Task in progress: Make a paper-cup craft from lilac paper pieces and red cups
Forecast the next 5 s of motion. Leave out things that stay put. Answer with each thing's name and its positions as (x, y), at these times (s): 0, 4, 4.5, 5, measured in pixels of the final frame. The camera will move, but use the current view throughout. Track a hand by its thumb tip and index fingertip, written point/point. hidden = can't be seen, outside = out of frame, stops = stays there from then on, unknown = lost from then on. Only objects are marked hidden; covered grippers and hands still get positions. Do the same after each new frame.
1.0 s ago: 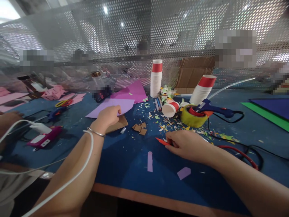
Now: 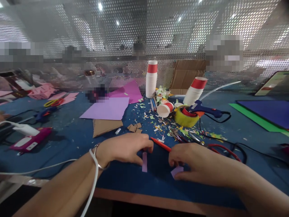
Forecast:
narrow lilac paper strip: (144, 162) (142, 142) stops
short pointed lilac paper piece: (177, 172) (161, 150) stops
red and white paper cup: (153, 67) (140, 58) (134, 104) hidden
small bunch of nested red and white cups: hidden (151, 65) (146, 113) (147, 110)
left hand: (143, 165)/(149, 156) (147, 60)/(143, 63) (141, 104)/(142, 106) unknown

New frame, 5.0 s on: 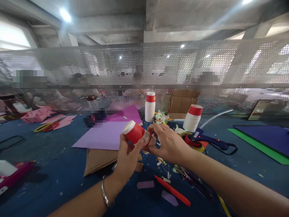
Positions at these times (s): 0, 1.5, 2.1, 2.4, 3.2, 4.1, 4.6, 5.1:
red and white paper cup: hidden (145, 140) (157, 166) (159, 170) (148, 153) (161, 167) (162, 165) (176, 190)
red and white paper cup: hidden hidden (187, 195) (190, 201) (184, 180) (171, 161) stops
small bunch of nested red and white cups: (151, 140) (154, 97) stops
dark craft knife: (198, 184) (198, 184) hidden hidden hidden hidden (193, 176) (194, 150)
right hand: (148, 145)/(149, 134) (155, 106)/(156, 105) (176, 181)/(172, 168) (180, 177)/(175, 170) (187, 162)/(179, 158) (184, 167)/(186, 170) (194, 176)/(198, 177) (193, 157)/(196, 157)

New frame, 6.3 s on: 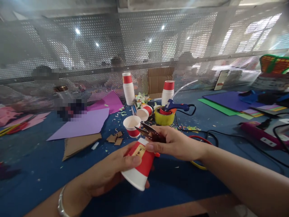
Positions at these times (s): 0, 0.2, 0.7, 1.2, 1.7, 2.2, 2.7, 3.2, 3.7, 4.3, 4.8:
red and white paper cup: (140, 162) (136, 152) (138, 153) (137, 153) (134, 152) (129, 144) (123, 141) (121, 140) (129, 142) (139, 135) (138, 130)
dark craft knife: (152, 133) (153, 122) (153, 124) (154, 128) (154, 126) (146, 128) (143, 139) (142, 141) (145, 135) (157, 123) (160, 119)
left hand: (144, 155)/(151, 152) (143, 147)/(143, 135) (142, 145)/(144, 132) (140, 146)/(139, 133) (137, 141)/(146, 137) (135, 139)/(131, 129) (132, 137)/(123, 125) (132, 136)/(122, 124) (130, 143)/(118, 127) (133, 142)/(130, 130) (133, 136)/(136, 134)
right hand: (145, 148)/(153, 145) (146, 130)/(151, 136) (143, 135)/(149, 136) (144, 146)/(153, 142) (145, 137)/(153, 140) (147, 129)/(149, 140) (141, 145)/(147, 148) (140, 145)/(145, 150) (141, 142)/(148, 145) (148, 128)/(152, 132) (152, 124)/(155, 126)

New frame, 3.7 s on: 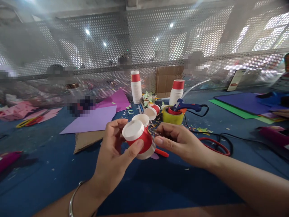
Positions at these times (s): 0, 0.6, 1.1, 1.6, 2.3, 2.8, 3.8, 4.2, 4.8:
red and white paper cup: (140, 139) (150, 133) (148, 128) (144, 125) (139, 123) (142, 124) (147, 125) (147, 126) (150, 125)
dark craft knife: (157, 133) (169, 122) (172, 117) (152, 141) (158, 145) (153, 144) (150, 143) (151, 144) (152, 145)
left hand: (141, 140)/(128, 124) (144, 139)/(140, 128) (143, 133)/(146, 131) (144, 137)/(137, 125) (144, 138)/(129, 124) (143, 140)/(132, 124) (146, 140)/(137, 129) (146, 142)/(137, 130) (146, 145)/(137, 130)
right hand: (153, 140)/(159, 143) (160, 126)/(162, 130) (164, 122)/(166, 125) (150, 145)/(149, 148) (149, 147)/(148, 151) (149, 147)/(154, 157) (150, 137)/(155, 154) (149, 136)/(154, 155) (150, 138)/(156, 159)

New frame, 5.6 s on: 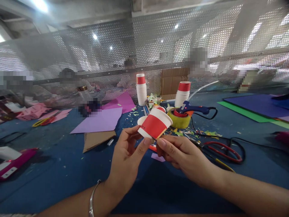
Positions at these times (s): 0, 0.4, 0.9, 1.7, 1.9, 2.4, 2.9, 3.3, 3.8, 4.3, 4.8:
red and white paper cup: (154, 125) (156, 126) (156, 126) (158, 126) (158, 126) (157, 126) (157, 125) (159, 128) (159, 126) (159, 128) (160, 129)
dark craft knife: (158, 143) (157, 143) (157, 145) (157, 144) (157, 145) (158, 145) (158, 144) (158, 148) (159, 146) (159, 148) (159, 150)
left hand: (148, 137)/(143, 129) (150, 138)/(144, 130) (152, 141)/(146, 132) (153, 141)/(147, 131) (153, 144)/(147, 132) (153, 146)/(146, 131) (149, 137)/(145, 130) (153, 145)/(147, 134) (150, 141)/(143, 125) (152, 142)/(149, 132) (155, 146)/(150, 135)
right hand: (157, 138)/(161, 157) (156, 138)/(162, 157) (156, 139)/(162, 158) (156, 139)/(162, 159) (157, 140)/(163, 159) (158, 141)/(164, 160) (157, 140)/(165, 159) (158, 145)/(163, 162) (159, 142)/(165, 161) (158, 145)/(164, 163) (159, 147)/(162, 162)

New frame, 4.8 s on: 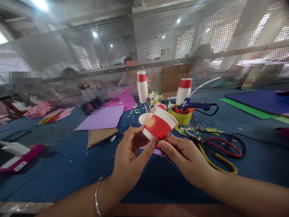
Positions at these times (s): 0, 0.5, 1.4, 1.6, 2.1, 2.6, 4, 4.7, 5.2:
red and white paper cup: (160, 125) (159, 124) (159, 117) (159, 112) (165, 117) (164, 117) (163, 121) stops
dark craft knife: (159, 144) (159, 143) (162, 136) (163, 131) (165, 135) (164, 135) (162, 140) stops
left hand: (155, 141)/(150, 131) (156, 141)/(150, 131) (157, 137)/(147, 120) (158, 132)/(148, 114) (160, 136)/(151, 120) (155, 129)/(149, 122) (157, 143)/(151, 130) (155, 132)/(148, 126) (159, 145)/(151, 128)
right hand: (159, 141)/(162, 156) (159, 141)/(160, 155) (162, 133)/(169, 151) (164, 129)/(170, 149) (164, 129)/(167, 146) (164, 130)/(170, 149) (161, 137)/(166, 154) (162, 137)/(170, 154) (164, 138)/(168, 154)

